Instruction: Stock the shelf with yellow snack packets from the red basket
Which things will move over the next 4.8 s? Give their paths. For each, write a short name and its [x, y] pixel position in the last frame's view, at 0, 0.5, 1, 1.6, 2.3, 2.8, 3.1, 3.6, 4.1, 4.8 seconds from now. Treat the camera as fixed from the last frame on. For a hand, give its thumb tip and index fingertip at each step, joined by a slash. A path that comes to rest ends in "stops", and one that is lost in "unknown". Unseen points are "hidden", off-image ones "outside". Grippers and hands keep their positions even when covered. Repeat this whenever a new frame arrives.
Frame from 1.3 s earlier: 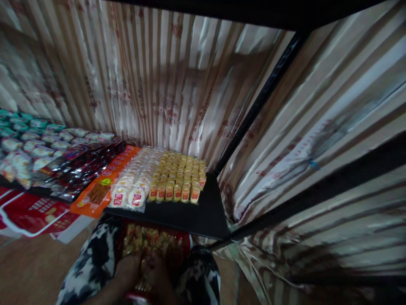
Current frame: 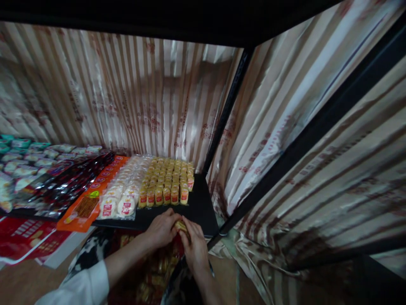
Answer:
yellow snack packet: [181, 226] [200, 199] [195, 187] [192, 189] stops
left hand: [176, 228]/[183, 223] [196, 208]/[200, 196] [197, 203]/[195, 196] [192, 203]/[192, 198] [188, 204]/[191, 201] [175, 241]/[183, 238] [149, 265]/[155, 257] [129, 275]/[131, 270] [131, 272]/[136, 263] [153, 240]/[154, 231]
right hand: [183, 230]/[182, 217] [202, 202]/[203, 197] [197, 188]/[197, 185] [194, 188]/[194, 189] [194, 189]/[196, 188] [187, 211]/[188, 207] [153, 242]/[151, 239] [132, 275]/[130, 265] [137, 261]/[137, 263] [157, 252]/[156, 242]

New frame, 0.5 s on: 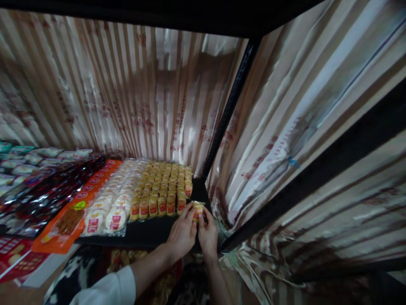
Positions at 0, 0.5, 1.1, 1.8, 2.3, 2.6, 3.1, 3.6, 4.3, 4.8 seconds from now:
yellow snack packet: [198, 210] [192, 195] [189, 198] stops
yellow snack packet: hidden hidden hidden hidden hidden hidden hidden hidden [150, 263] [193, 216]
left hand: [194, 223]/[198, 208] [195, 216]/[192, 206] [190, 215]/[190, 208] [185, 216]/[188, 211] [170, 263]/[178, 258] [139, 290]/[147, 279] [117, 300]/[121, 293] [119, 296]/[127, 283] [144, 263]/[145, 250] [185, 227]/[188, 213]
right hand: [201, 214]/[202, 207] [195, 196]/[195, 192] [192, 196]/[192, 197] [191, 197]/[194, 195] [184, 227]/[185, 220] [144, 263]/[142, 258] [120, 300]/[119, 287] [127, 282]/[127, 285] [148, 278]/[147, 264] [192, 225]/[194, 218]

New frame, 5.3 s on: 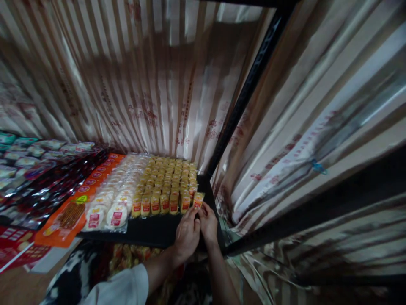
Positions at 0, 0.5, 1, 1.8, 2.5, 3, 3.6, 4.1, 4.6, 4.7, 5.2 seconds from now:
yellow snack packet: hidden hidden hidden hidden hidden hidden [133, 280] [153, 267] [183, 242] [189, 230] [206, 178]
left hand: [196, 221]/[198, 209] [190, 218]/[194, 209] [187, 217]/[192, 209] [172, 259]/[181, 256] [114, 278]/[118, 269] [121, 273]/[122, 258] [136, 270]/[140, 273] [152, 269]/[155, 259] [182, 244]/[186, 236] [190, 231]/[193, 221] [202, 180]/[206, 174]

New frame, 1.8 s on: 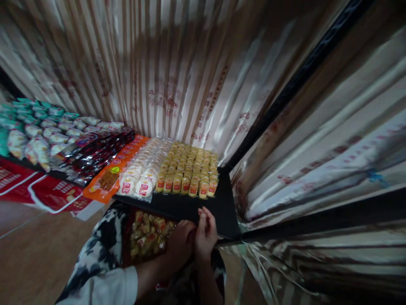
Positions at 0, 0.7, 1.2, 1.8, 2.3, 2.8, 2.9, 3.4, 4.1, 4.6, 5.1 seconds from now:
yellow snack packet: hidden hidden hidden [156, 240] [175, 232] [201, 220] [207, 212] [228, 171] [220, 165] stops
left hand: [192, 231]/[199, 231] [138, 236]/[140, 231] [144, 234]/[144, 223] [160, 233]/[162, 237] [178, 234]/[178, 228] [203, 221]/[206, 216] [211, 212]/[213, 205] [226, 171]/[231, 165] [225, 176]/[223, 171] stops

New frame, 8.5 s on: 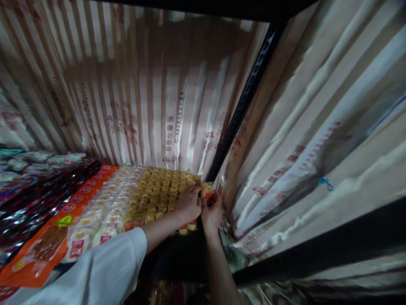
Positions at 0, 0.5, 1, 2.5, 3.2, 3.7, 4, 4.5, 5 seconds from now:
yellow snack packet: [207, 191] [201, 188] [198, 188] [197, 187] [197, 187] [197, 187] [197, 187] [197, 187] hidden
yellow snack packet: hidden hidden hidden hidden hidden outside outside [172, 247] [208, 195]
left hand: [198, 200]/[204, 191] [199, 197]/[201, 197] [198, 198]/[202, 198] outside outside outside/[120, 302] outside/[135, 284] [173, 253]/[178, 227] [206, 202]/[208, 190]
right hand: [205, 196]/[214, 191] [201, 191]/[202, 191] [200, 193]/[199, 191] outside unknown

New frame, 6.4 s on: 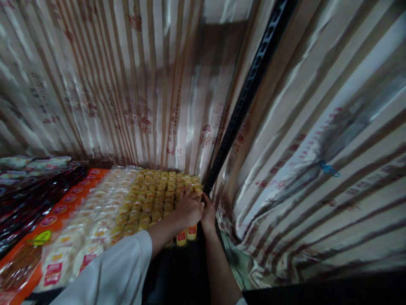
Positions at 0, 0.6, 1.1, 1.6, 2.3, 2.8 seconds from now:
left hand: [203, 203]/[203, 199] [192, 282]/[204, 267] outside unknown
right hand: [200, 201]/[201, 192] [206, 232]/[206, 221] outside outside outside outside

